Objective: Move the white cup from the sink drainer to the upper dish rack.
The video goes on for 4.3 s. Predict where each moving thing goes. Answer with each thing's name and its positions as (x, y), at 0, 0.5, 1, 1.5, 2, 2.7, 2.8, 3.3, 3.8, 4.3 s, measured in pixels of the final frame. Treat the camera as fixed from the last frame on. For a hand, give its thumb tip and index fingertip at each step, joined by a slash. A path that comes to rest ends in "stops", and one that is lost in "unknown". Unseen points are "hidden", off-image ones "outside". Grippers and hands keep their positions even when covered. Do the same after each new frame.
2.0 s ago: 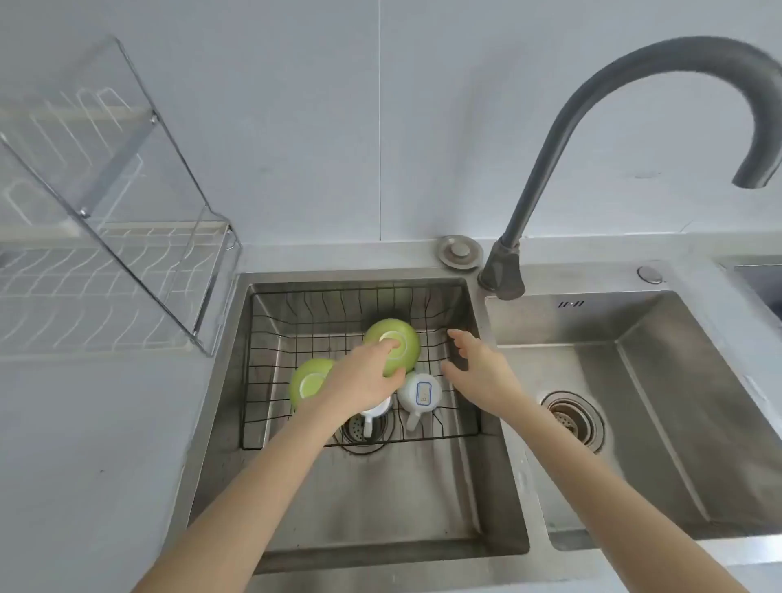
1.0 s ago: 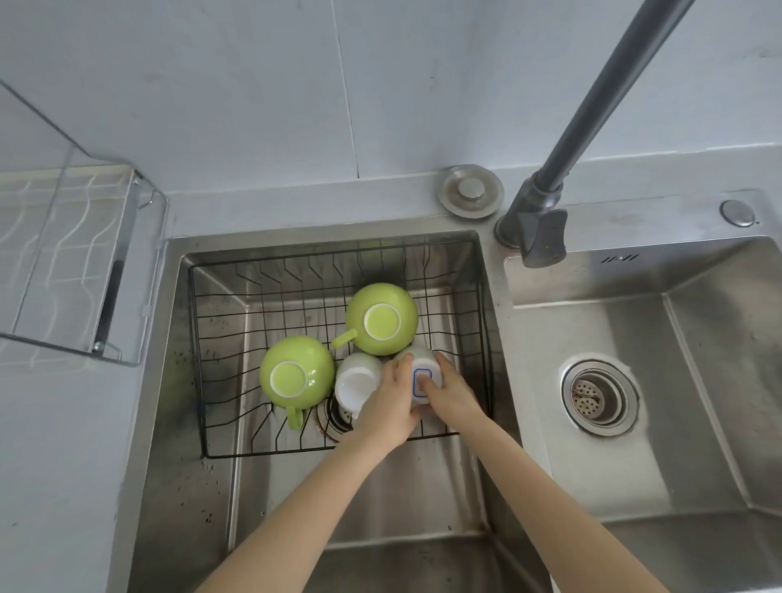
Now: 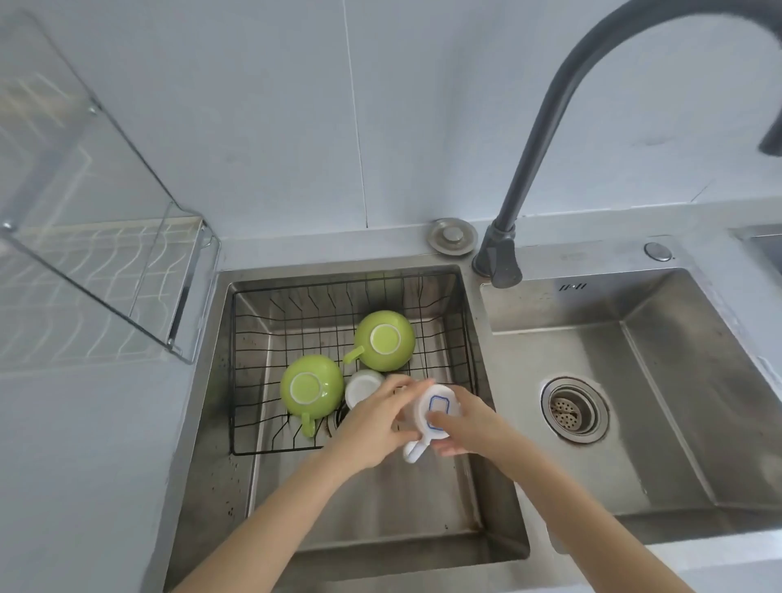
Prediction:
white cup with blue label: (434, 413) (420, 423) (344, 453) (119, 491) outside outside outside outside outside outside
left hand: (422, 430)/(435, 377) (420, 456)/(419, 382) (346, 502)/(326, 427) (96, 536)/(24, 477) outside outside outside outside outside outside
right hand: (431, 416)/(428, 399) (442, 452)/(418, 409) (354, 495)/(350, 407) (114, 527)/(112, 434) outside outside outside outside outside outside

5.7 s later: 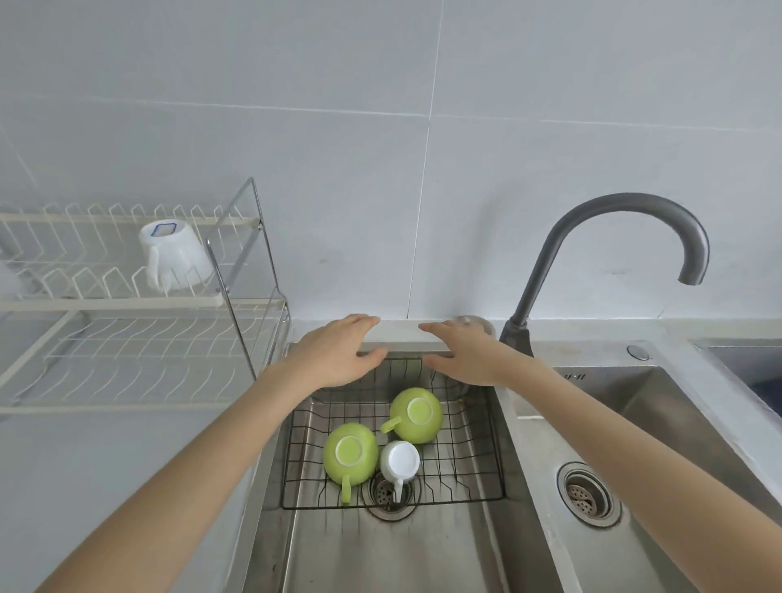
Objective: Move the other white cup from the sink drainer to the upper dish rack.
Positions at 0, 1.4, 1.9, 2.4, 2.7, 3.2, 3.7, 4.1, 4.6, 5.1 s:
plain white cup: (400, 462) (402, 459) (404, 456) (416, 438) (424, 418) (409, 422) (287, 381) (147, 340) outside outside
left hand: (389, 345)/(382, 311) (406, 470)/(391, 439) (394, 476)/(394, 436) (417, 457)/(412, 414) (429, 442)/(416, 396) (416, 451)/(403, 387) (276, 399)/(263, 348) (140, 351)/(111, 305) outside outside
right hand: (424, 355)/(418, 320) (408, 458)/(412, 445) (415, 447)/(412, 443) (430, 423)/(424, 421) (439, 401)/(430, 393) (421, 441)/(411, 389) (299, 398)/(310, 345) (158, 356)/(184, 304) outside/(35, 229) outside/(38, 177)

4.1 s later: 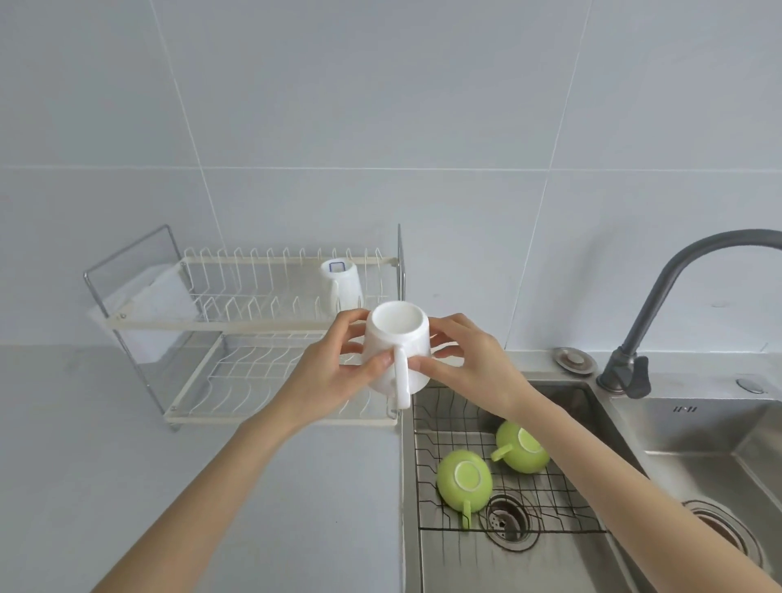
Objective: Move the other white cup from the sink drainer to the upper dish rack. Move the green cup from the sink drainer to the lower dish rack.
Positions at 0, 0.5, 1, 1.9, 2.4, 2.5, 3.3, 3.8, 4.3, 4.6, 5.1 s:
plain white cup: (397, 347) (303, 284) (259, 234) (250, 286) stops
left hand: (395, 355)/(380, 319) (286, 277)/(285, 244) (245, 227)/(247, 204) (241, 282)/(243, 267) (240, 283)/(246, 263) (238, 281)/(241, 261) (292, 241)/(289, 209) (437, 261)/(428, 228) (526, 332)/(509, 304) (540, 367)/(516, 340) (526, 405)/(507, 397)
right hand: (405, 360)/(407, 321) (303, 288)/(311, 264) (258, 238)/(274, 227) (248, 289)/(268, 279) (246, 288)/(269, 277) (249, 286)/(269, 269) (332, 263)/(336, 226) (468, 283)/(463, 245) (564, 343)/(550, 310) (579, 373)/(569, 346) (571, 419)/(567, 412)

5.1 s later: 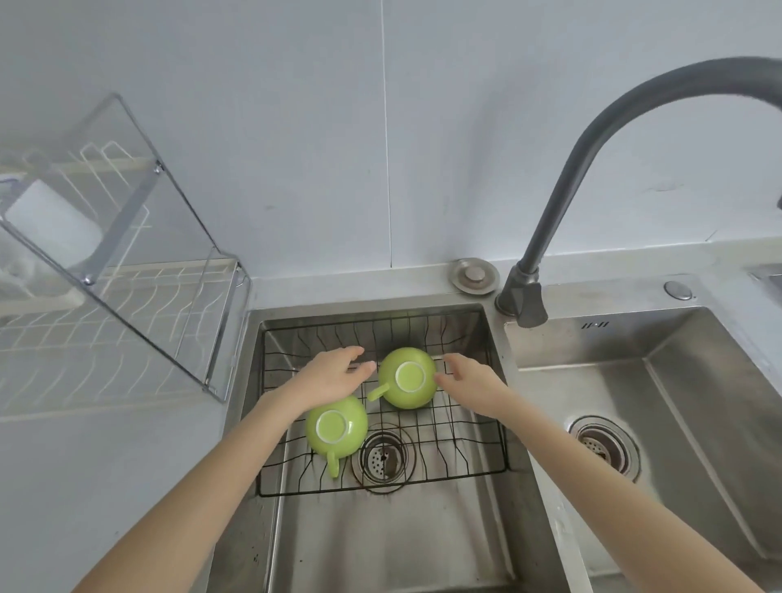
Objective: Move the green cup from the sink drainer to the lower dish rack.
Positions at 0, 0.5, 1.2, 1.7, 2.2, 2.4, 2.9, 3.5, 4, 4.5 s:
green cup: (407, 378) (408, 379) (408, 384) (406, 390) (368, 415) (331, 431) (202, 474) (115, 434) (143, 352) (158, 341)
left hand: (376, 361)/(365, 345) (401, 363)/(384, 346) (409, 370)/(386, 350) (401, 383)/(379, 372) (342, 417)/(327, 411) (289, 446)/(285, 436) (131, 501)/(138, 474) outside/(57, 418) (78, 340)/(101, 337) (108, 331)/(117, 322)
right hand: (435, 372)/(441, 355) (429, 383)/(439, 379) (420, 386)/(427, 383) (418, 378)/(435, 366) (370, 408)/(391, 379) (322, 427)/(350, 392) (171, 469)/(222, 428) (74, 430)/(138, 393) (109, 331)/(154, 316) (134, 316)/(170, 305)

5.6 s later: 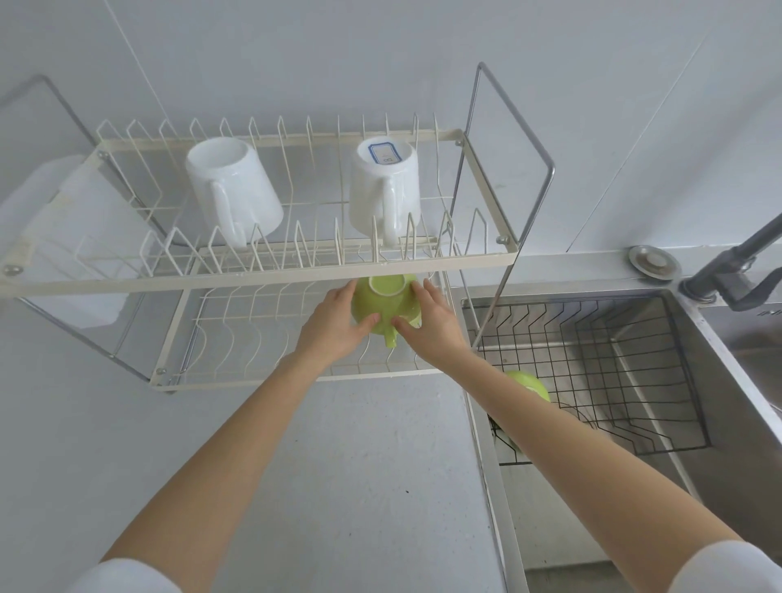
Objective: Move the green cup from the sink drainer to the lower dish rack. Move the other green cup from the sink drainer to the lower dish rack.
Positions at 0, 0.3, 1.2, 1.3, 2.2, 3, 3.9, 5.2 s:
green cup: (524, 391) (524, 391) (524, 391) (524, 391) (527, 399) (507, 407) (536, 398) (432, 429)
left hand: (380, 313)/(360, 279) (372, 332)/(357, 298) (538, 427)/(511, 372) (561, 425)/(532, 371) (562, 402)/(535, 388) (529, 403)/(499, 387) (563, 393)/(531, 367) (431, 493)/(397, 409)
right hand: (394, 316)/(413, 279) (403, 347)/(415, 299) (576, 425)/(574, 374) (593, 419)/(590, 368) (588, 401)/(581, 372) (536, 398)/(540, 381) (580, 387)/(577, 373) (466, 491)/(475, 410)

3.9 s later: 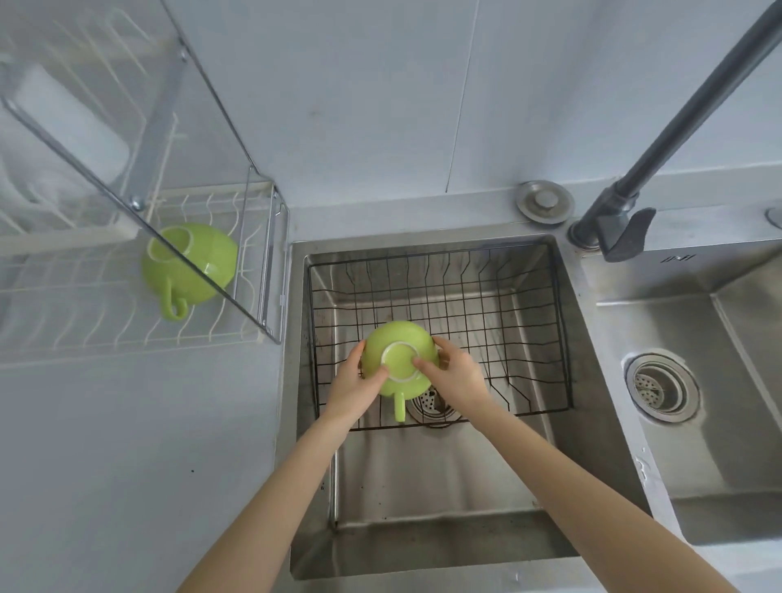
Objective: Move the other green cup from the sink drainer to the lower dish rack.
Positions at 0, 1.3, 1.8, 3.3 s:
green cup: (400, 359) (235, 403) (141, 367) (122, 274)
left hand: (390, 363)/(371, 332) (144, 492)/(133, 399) (30, 447)/(15, 365) (32, 301)/(37, 261)
right hand: (411, 355)/(428, 336) (179, 491)/(223, 398) (59, 445)/(110, 351) (57, 300)/(99, 256)

